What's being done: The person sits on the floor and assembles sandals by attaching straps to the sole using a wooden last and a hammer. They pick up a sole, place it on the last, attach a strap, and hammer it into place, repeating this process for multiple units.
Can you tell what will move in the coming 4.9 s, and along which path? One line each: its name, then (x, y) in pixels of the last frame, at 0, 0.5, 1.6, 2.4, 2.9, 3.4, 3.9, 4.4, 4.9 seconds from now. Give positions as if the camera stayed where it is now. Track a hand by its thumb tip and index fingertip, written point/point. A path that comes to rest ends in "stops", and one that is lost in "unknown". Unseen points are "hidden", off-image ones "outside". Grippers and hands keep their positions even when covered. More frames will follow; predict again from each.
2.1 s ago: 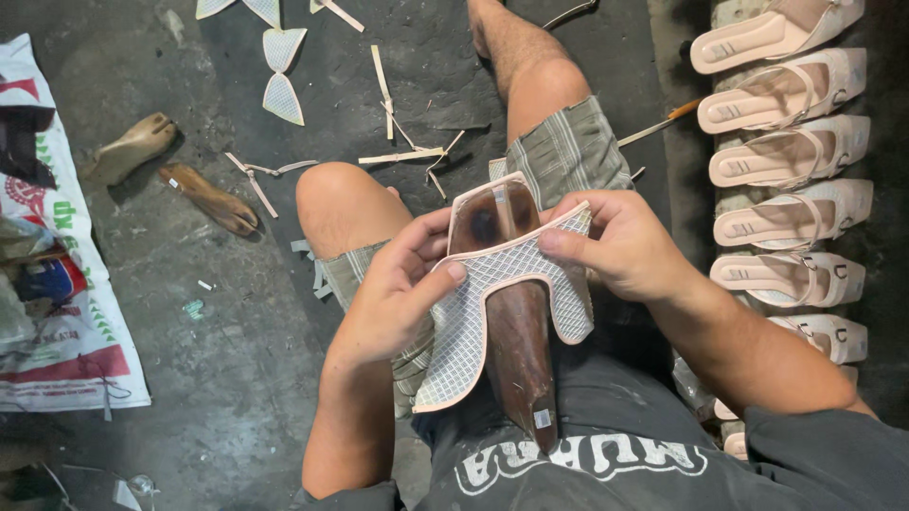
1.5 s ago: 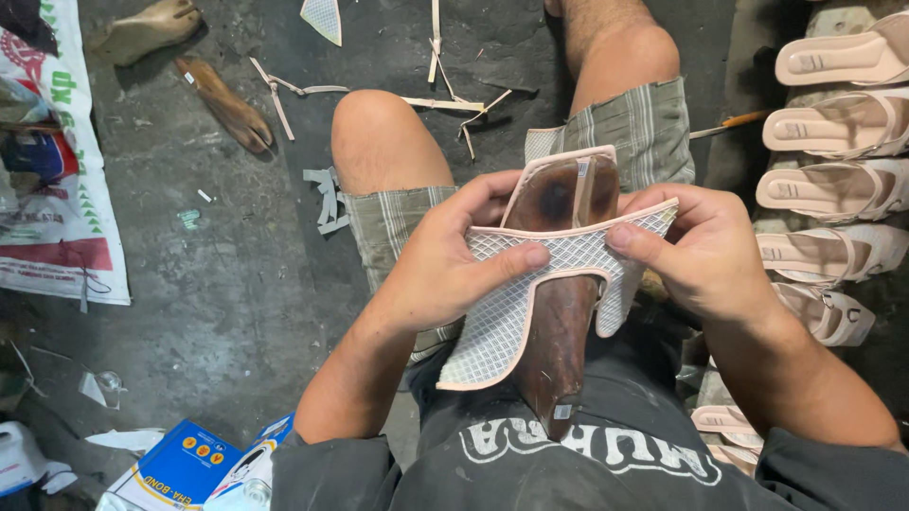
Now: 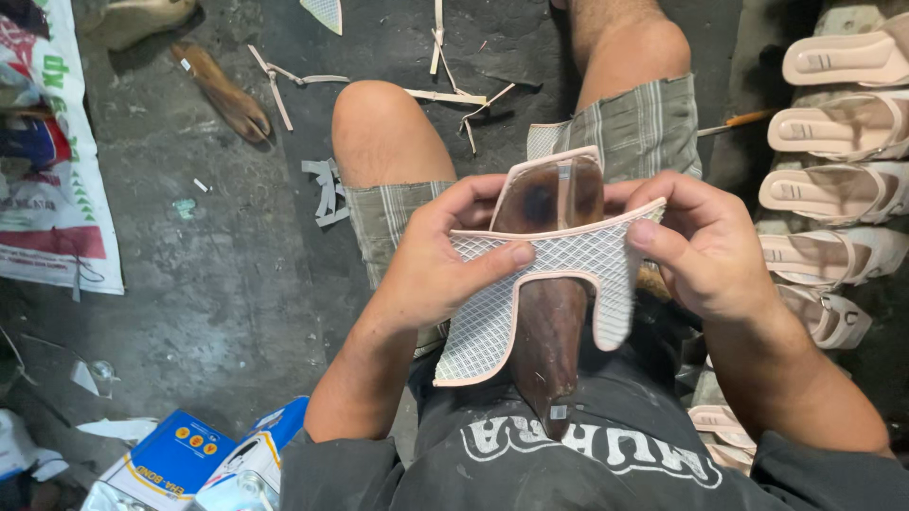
wooden last with sole and white mesh upper: (551, 284) (566, 280) (540, 302) (547, 299) (587, 305) (592, 320) (577, 319) (578, 320) (606, 310)
left hand: (527, 255)/(525, 184) (538, 260)/(540, 178) (500, 294)/(504, 225) (511, 291)/(514, 232) (564, 293)/(548, 211) (540, 250)/(535, 248) (531, 247)/(522, 250) (531, 246)/(536, 242) (572, 229)/(616, 227)
right hand: (636, 226)/(628, 218) (644, 215)/(648, 217) (618, 252)/(609, 244) (605, 239)/(585, 223) (652, 289)/(609, 207) (630, 283)/(610, 237) (601, 286)/(578, 237) (593, 288)/(568, 237) (640, 256)/(614, 221)

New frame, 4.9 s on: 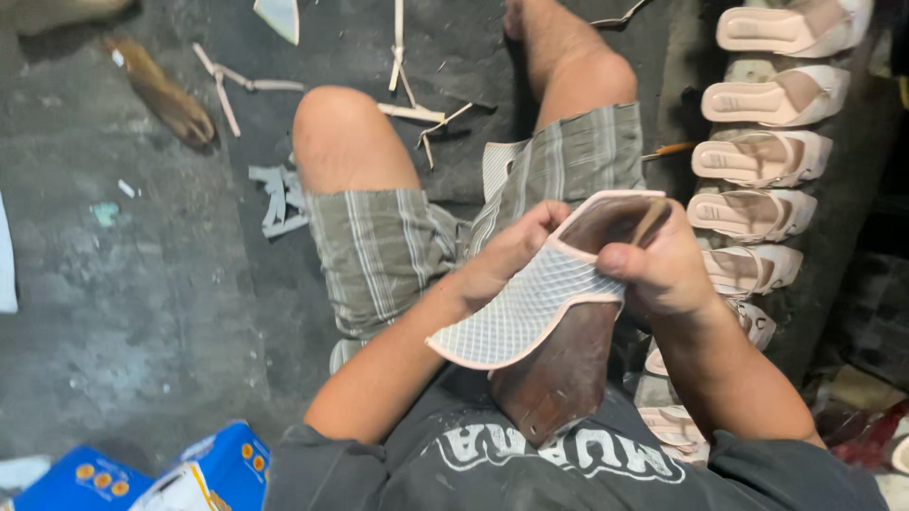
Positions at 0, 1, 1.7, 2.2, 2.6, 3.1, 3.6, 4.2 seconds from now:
wooden last with sole and white mesh upper: (571, 312) (611, 298) (594, 318) (440, 315) (434, 355) (407, 444) (453, 249) (505, 258)
left hand: (538, 236)/(575, 236) (526, 340)/(524, 338) (507, 361)/(547, 282) (407, 358)/(464, 284) (385, 400)/(439, 320) (373, 405)/(465, 384) (478, 277)/(423, 209) (518, 278)/(473, 197)
right hand: (605, 259)/(577, 228) (706, 227)/(658, 218) (650, 285)/(612, 237) (535, 326)/(522, 330) (516, 350)/(522, 362) (532, 423)/(464, 393) (516, 302)/(495, 270) (548, 243)/(523, 232)

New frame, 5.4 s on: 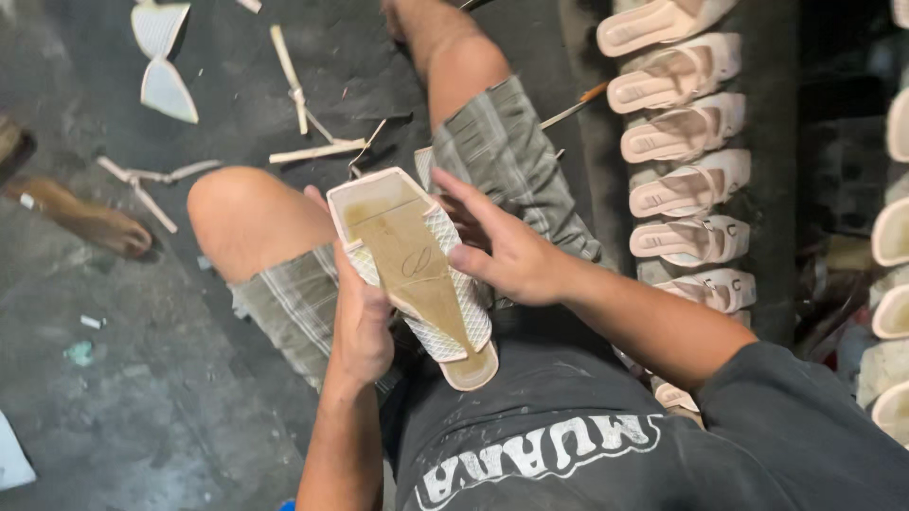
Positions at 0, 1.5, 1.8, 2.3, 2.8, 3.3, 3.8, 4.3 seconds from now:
wooden last with sole and white mesh upper: (415, 270) (475, 251) (479, 240) (390, 242) (325, 224) (479, 300) (479, 302) (295, 254)
left hand: (392, 280)/(369, 204) (483, 273)/(418, 203) (520, 344)/(411, 227) (327, 264)/(368, 212) (255, 278)/(375, 209) (400, 311)/(515, 287) (410, 316)/(521, 304) (232, 301)/(351, 251)
right hand: (447, 260)/(433, 177) (469, 204)/(454, 184) (479, 197)/(463, 173) (449, 307)/(435, 209) (459, 328)/(431, 257) (501, 190)/(478, 163) (494, 196)/(469, 176) (542, 242)/(546, 214)

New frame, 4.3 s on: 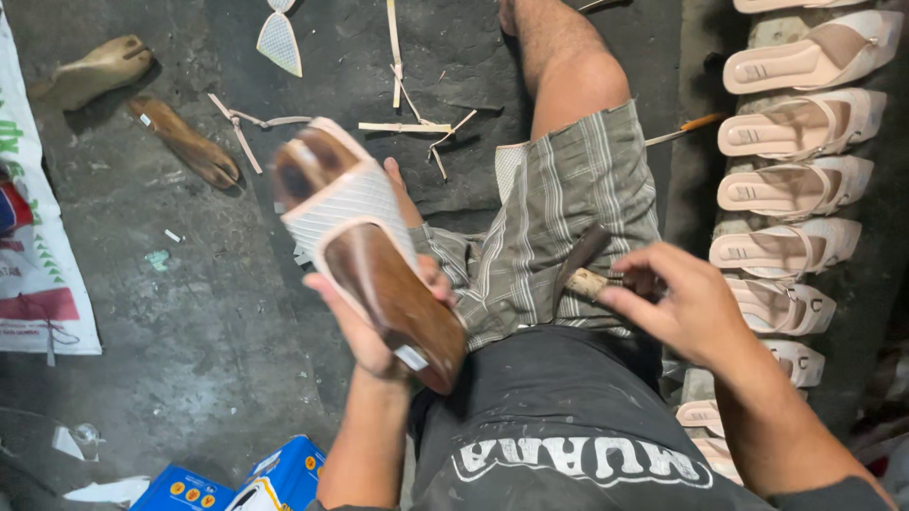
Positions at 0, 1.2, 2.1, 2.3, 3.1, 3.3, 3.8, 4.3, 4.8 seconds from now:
wooden last with sole and white mesh upper: (366, 255) (262, 238) (287, 212) (391, 229) (504, 320) (497, 329) (479, 328) (490, 334) (512, 326)
pink buckle strap: hidden hidden (503, 160) (611, 108) (486, 293) (481, 299) (469, 304) (467, 326) (478, 319)
left hand: (304, 289)/(417, 261) (232, 260)/(327, 225) (241, 252)/(355, 220) (321, 255)/(428, 230) (486, 313)/(480, 276) (478, 306)/(476, 283) (440, 311)/(454, 259) (444, 326)/(471, 264) (489, 317)/(491, 264)
right hand: (603, 290)/(613, 262) (486, 173)/(490, 169) (545, 148)/(545, 144) (621, 111)/(620, 112) (523, 295)/(527, 275) (525, 296)/(536, 276) (552, 288)/(551, 276) (544, 288)/(543, 272) (550, 298)/(511, 266)

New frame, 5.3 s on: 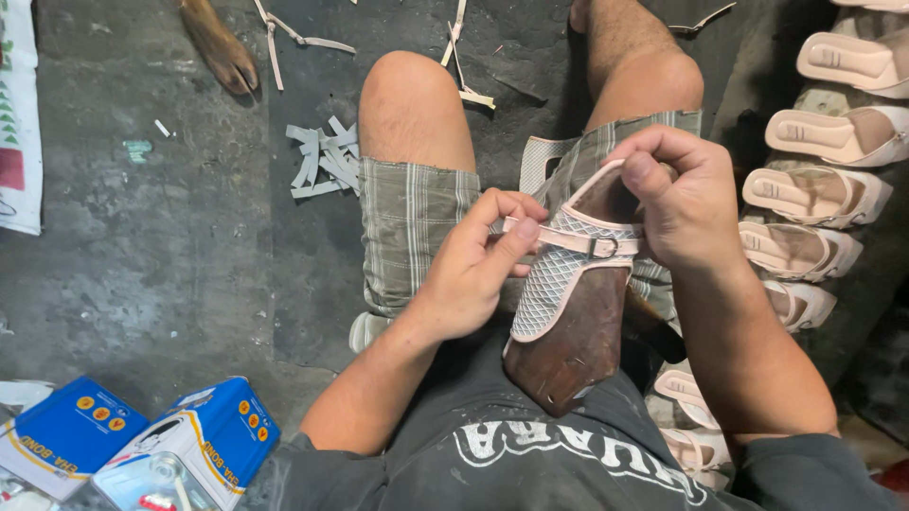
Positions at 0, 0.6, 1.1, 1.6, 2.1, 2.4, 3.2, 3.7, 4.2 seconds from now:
wooden last with sole and white mesh upper: (582, 284) (592, 325) (583, 259) (528, 223) (359, 97) (302, 89) (338, 72) (514, 170) (308, 102)
pink buckle strap: (585, 244) (591, 317) (589, 218) (530, 180) (339, 46) (287, 38) (322, 10) (519, 129) (292, 47)
pink buckle strap: hidden hidden hidden hidden hidden hidden (670, 205) (688, 221) (645, 239)
left hand: (532, 227)/(537, 224) (565, 288)/(604, 249) (521, 225)/(584, 245) (460, 204)/(543, 232) (294, 112)/(400, 125) (264, 109)/(365, 137) (289, 76)/(350, 94) (468, 148)/(529, 186) (266, 117)/(331, 131)
right hand: (633, 158)/(615, 167) (690, 240)/(646, 232) (639, 122)/(615, 142) (653, 191)/(646, 165) (696, 210)/(691, 212) (624, 228)/(625, 232) (645, 218)/(647, 205) (668, 252)/(659, 245) (627, 284)/(629, 287)

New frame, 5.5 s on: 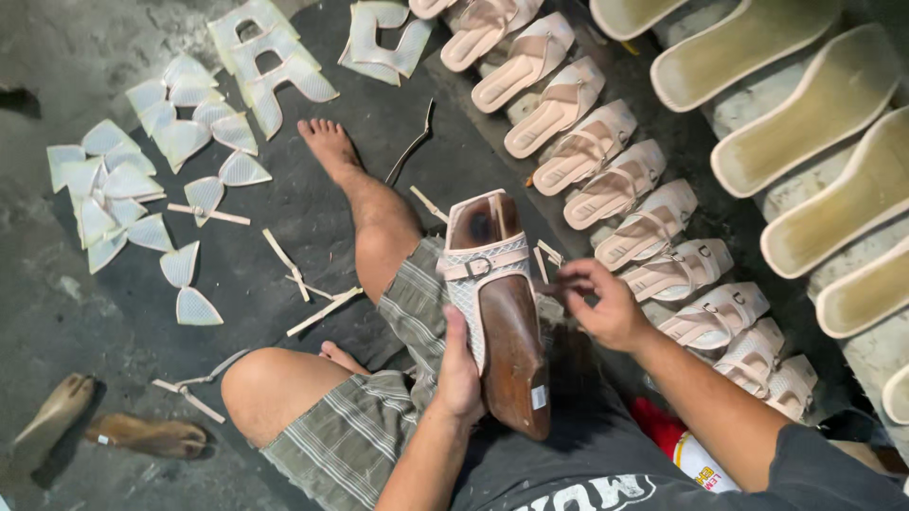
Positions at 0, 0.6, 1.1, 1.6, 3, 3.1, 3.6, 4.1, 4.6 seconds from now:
wooden last with sole and white mesh upper: (500, 309) (366, 372) (401, 391) (435, 401) (460, 389) (457, 389) (475, 376) (480, 387) (513, 370)
pink buckle strap: (481, 264) (331, 336) (370, 364) (406, 358) (434, 362) (432, 361) (457, 344) (462, 354) (497, 320)
pink buckle strap: (547, 288) (456, 375) (486, 407) (457, 267) (469, 425) (465, 424) (483, 408) (494, 437) (524, 401)
left hand: (440, 312)/(509, 302) (308, 406)/(378, 330) (346, 431)/(417, 363) (378, 442)/(458, 386) (411, 422)/(463, 386) (403, 434)/(460, 385) (432, 413)/(473, 369) (442, 451)/(444, 423) (448, 428)/(461, 426)
right hand: (564, 292)/(560, 270) (544, 321)/(540, 298) (485, 398)/(464, 390) (521, 311)/(507, 307) (496, 402)/(511, 399) (491, 401)/(508, 398) (521, 383)/(535, 377) (552, 408)/(564, 395) (580, 362)/(580, 357)

